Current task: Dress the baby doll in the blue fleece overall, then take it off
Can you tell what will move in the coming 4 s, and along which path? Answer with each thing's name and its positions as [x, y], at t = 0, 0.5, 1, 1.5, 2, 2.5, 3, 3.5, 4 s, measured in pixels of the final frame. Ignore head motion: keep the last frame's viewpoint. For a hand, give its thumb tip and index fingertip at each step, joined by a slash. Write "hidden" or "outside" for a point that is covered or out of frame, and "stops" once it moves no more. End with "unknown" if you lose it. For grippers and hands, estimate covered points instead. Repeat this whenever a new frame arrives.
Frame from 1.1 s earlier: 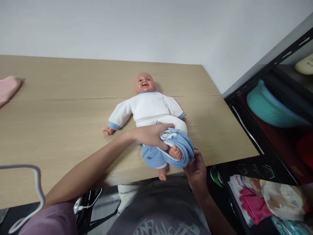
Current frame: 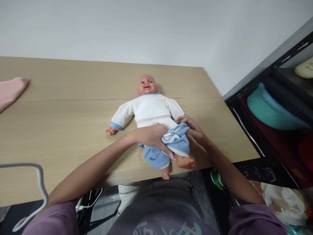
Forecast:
blue fleece overall: [168, 147] [163, 144] [160, 144] [159, 141] [157, 132] [156, 130] [156, 132] [156, 130] [159, 126]
left hand: [176, 159]/[168, 148] [174, 133]/[163, 127] [148, 150]/[146, 141] [141, 139]/[140, 140] [138, 119]/[136, 122] [137, 119]/[135, 121] [143, 117]/[140, 115] [142, 114]/[140, 116] [140, 112]/[141, 113]
right hand: [182, 129]/[181, 127] [175, 129]/[171, 123] [166, 125]/[167, 123] [168, 121]/[170, 121] [167, 110]/[169, 112] [170, 112]/[168, 109] [163, 117]/[166, 115] [170, 115]/[171, 117] [175, 109]/[169, 107]

